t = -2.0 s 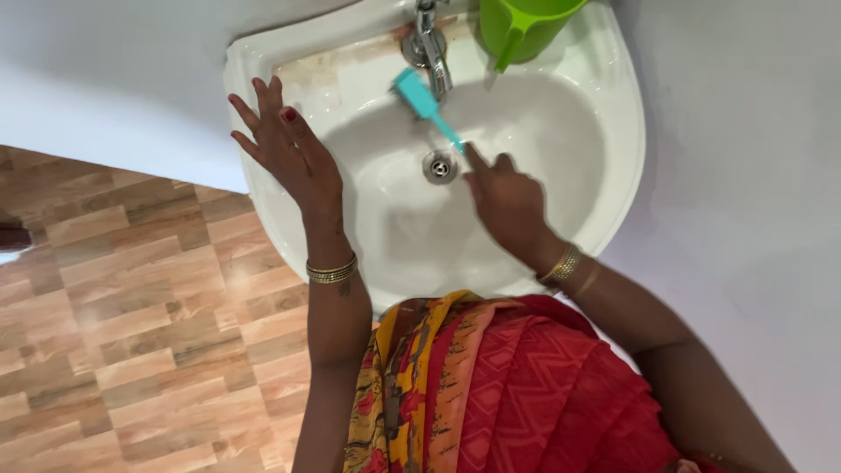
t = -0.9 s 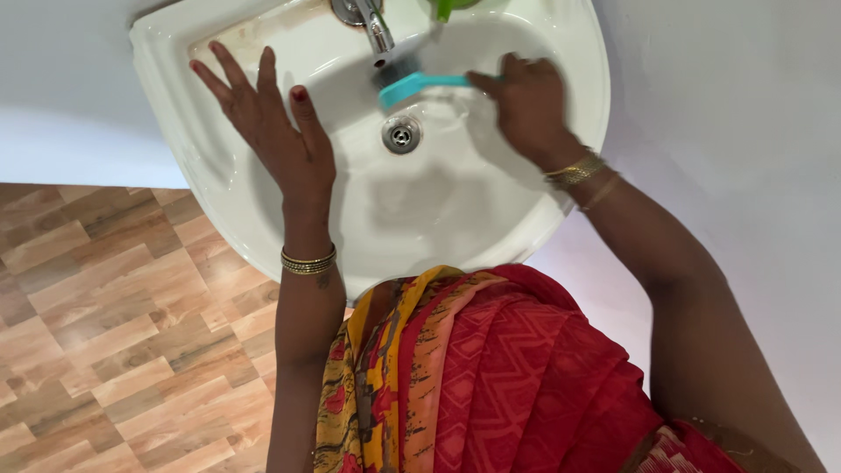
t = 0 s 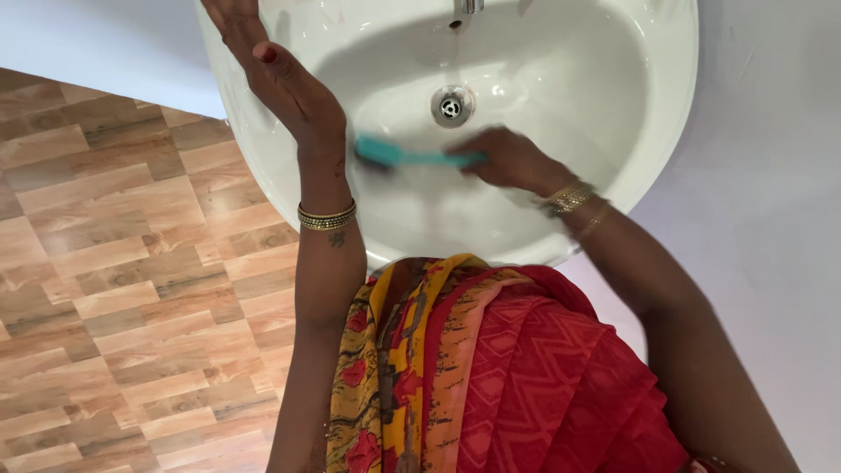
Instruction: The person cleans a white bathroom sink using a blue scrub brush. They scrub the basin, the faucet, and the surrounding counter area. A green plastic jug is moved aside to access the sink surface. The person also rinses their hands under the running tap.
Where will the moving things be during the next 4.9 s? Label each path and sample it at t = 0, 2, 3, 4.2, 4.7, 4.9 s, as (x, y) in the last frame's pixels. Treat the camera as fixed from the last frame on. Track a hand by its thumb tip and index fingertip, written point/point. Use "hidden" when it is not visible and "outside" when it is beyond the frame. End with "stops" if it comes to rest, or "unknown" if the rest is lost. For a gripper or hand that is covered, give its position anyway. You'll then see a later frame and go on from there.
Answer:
turquoise scrub brush: (413, 159) (575, 166) (557, 165) (528, 102) (427, 157) (473, 119)
right hand: (465, 174)/(449, 153) (624, 209)/(582, 189) (608, 169)/(578, 156) (543, 157)/(525, 120) (473, 183)/(453, 144) (492, 172)/(473, 127)

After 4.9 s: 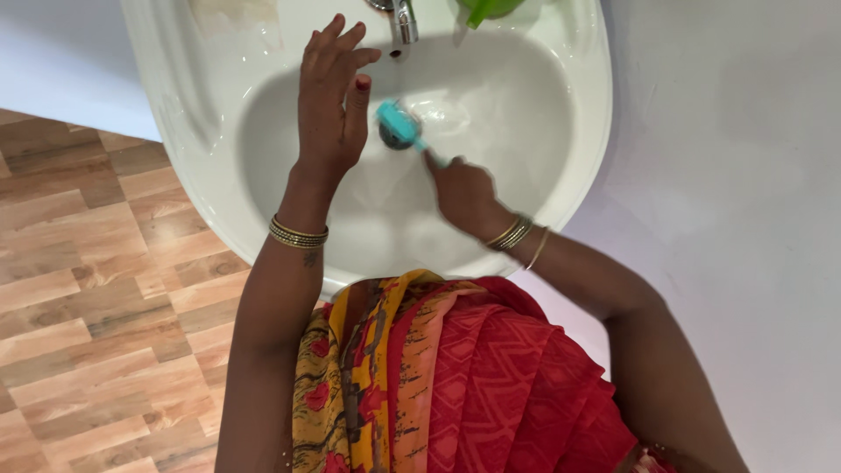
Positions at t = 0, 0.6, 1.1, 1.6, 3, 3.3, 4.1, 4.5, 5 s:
turquoise scrub brush: (420, 145) (393, 159) (491, 174) (559, 132) (559, 6) (557, 3) (496, 0) (476, 19) (460, 66)
green plastic jug: (491, 7) (491, 7) (491, 7) (491, 7) outside outside outside outside outside
left hand: (364, 76)/(377, 58) (351, 72)/(366, 53) (348, 73)/(366, 54) (359, 75)/(372, 53) (435, 21)/(443, 44) (294, 32)/(312, 54) (250, 31)/(292, 54) (225, 36)/(281, 39) (232, 39)/(270, 33)
right hand: (440, 193)/(421, 152) (437, 194)/(416, 164) (513, 196)/(509, 175) (585, 162)/(583, 139) (574, 65)/(571, 35) (567, 54)/(563, 27) (518, 53)/(511, 26) (496, 77)/(489, 47) (496, 121)/(493, 84)

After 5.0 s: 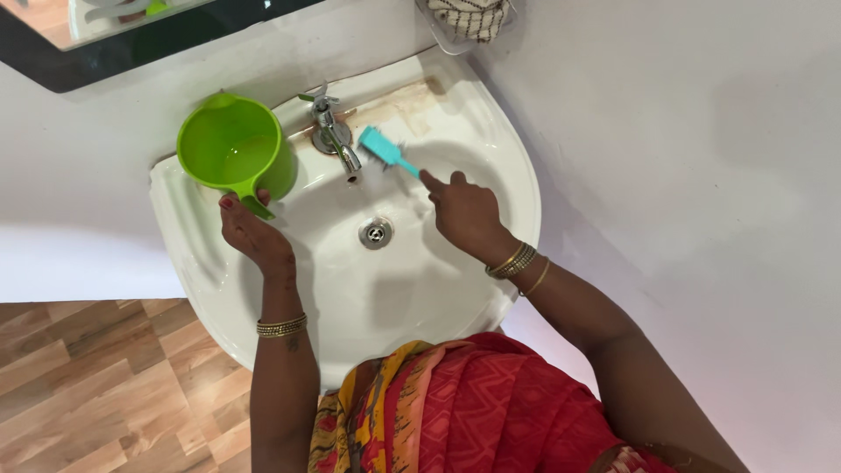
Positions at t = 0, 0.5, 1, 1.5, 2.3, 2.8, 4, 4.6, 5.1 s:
turquoise scrub brush: (402, 163) (402, 120) (415, 105) (478, 108) (490, 96) (508, 114) (488, 72) (497, 91) (521, 130)
left hand: (223, 202)/(251, 186) (230, 201)/(256, 194) (227, 202)/(253, 196) (212, 212)/(230, 200) (375, 229)/(366, 217) (438, 241)/(438, 222) (503, 296)/(507, 245) (504, 293)/(511, 242) (505, 288)/(509, 239)
right hand: (444, 194)/(433, 168) (426, 157)/(417, 132) (440, 148)/(435, 110) (509, 156)/(497, 119) (516, 128)/(503, 111) (531, 150)/(523, 129) (507, 107)/(496, 94) (515, 123)/(506, 115) (540, 178)/(534, 142)

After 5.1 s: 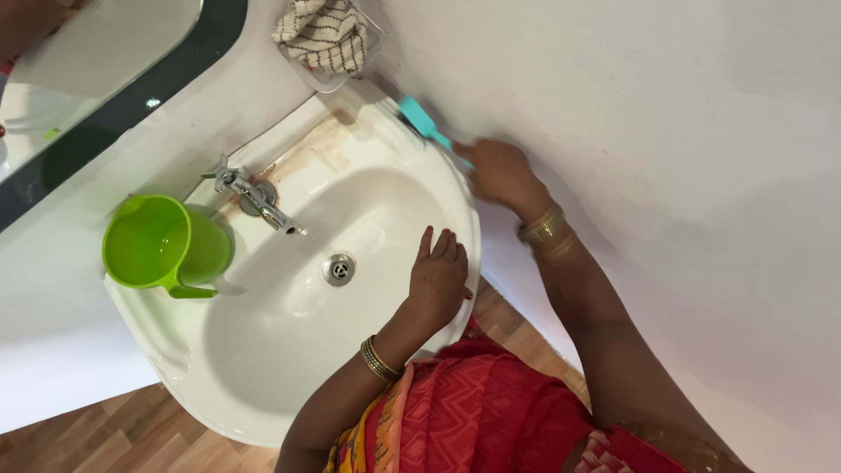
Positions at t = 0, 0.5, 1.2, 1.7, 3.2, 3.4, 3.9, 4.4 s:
turquoise scrub brush: (436, 137) (453, 158) (465, 203) (440, 191) (490, 277) (485, 306) (436, 333) (412, 359)
left hand: (468, 297)/(458, 247) (466, 291)/(457, 245) (464, 286)/(452, 238) (453, 328)/(440, 285) (411, 349)/(378, 328) (397, 344)/(363, 327) (343, 345)/(314, 335) (281, 388)/(262, 370)
right hand: (471, 178)/(454, 144) (485, 201)/(468, 166) (503, 247)/(485, 210) (497, 231)/(468, 207) (546, 301)/(521, 280) (549, 325)/(519, 308) (501, 332)/(465, 328) (464, 329)/(421, 342)

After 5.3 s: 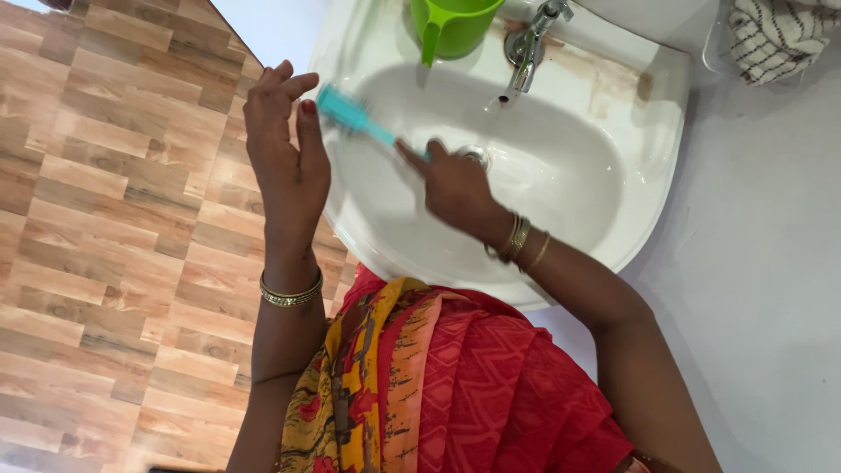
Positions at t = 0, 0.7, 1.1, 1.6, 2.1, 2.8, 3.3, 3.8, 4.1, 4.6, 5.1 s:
turquoise scrub brush: (372, 129) (395, 186) (388, 173) (421, 148) (408, 137) (403, 160) (410, 170) (497, 183) (484, 193) (488, 205) (473, 224)
left hand: (307, 100)/(316, 78) (364, 68)/(385, 63) (365, 62)/(384, 49) (370, 63)/(390, 57) (372, 63)/(392, 60) (410, 74)/(422, 83) (426, 78)/(435, 89) (457, 83)/(463, 92) (461, 86)/(464, 95) (466, 87)/(468, 100) (468, 90)/(469, 103)
right hand: (436, 176)/(400, 137) (427, 229)/(418, 193) (411, 215)/(408, 172) (427, 201)/(422, 156) (441, 188)/(431, 149) (433, 206)/(425, 169) (439, 211)/(426, 173) (498, 234)/(485, 204) (512, 233)/(489, 211) (508, 234)/(496, 223) (485, 247)/(488, 235)

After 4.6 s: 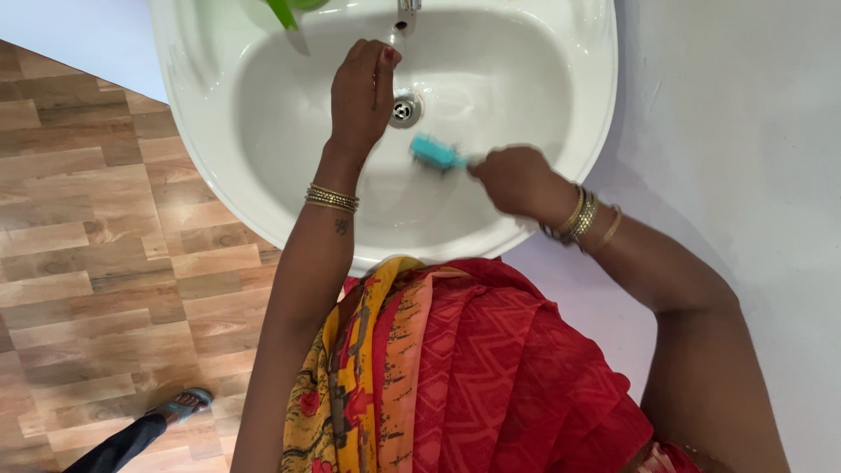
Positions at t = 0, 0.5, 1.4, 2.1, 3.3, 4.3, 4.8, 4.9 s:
turquoise scrub brush: (460, 162) (453, 187) (452, 178) (453, 134) (496, 86) (428, 116) (408, 139) (349, 160)
left hand: (386, 48)/(394, 60) (389, 50)/(396, 63) (402, 63)/(407, 75) (407, 65)/(411, 76) (370, 58)/(386, 61) (375, 70)/(387, 74) (379, 75)/(390, 80) (382, 75)/(390, 80)
right hand: (492, 182)/(475, 176) (475, 205)/(472, 192) (480, 202)/(479, 198) (473, 173)/(478, 178) (527, 120)/(528, 95) (457, 135)/(456, 126) (414, 155)/(413, 144) (397, 170)/(396, 157)

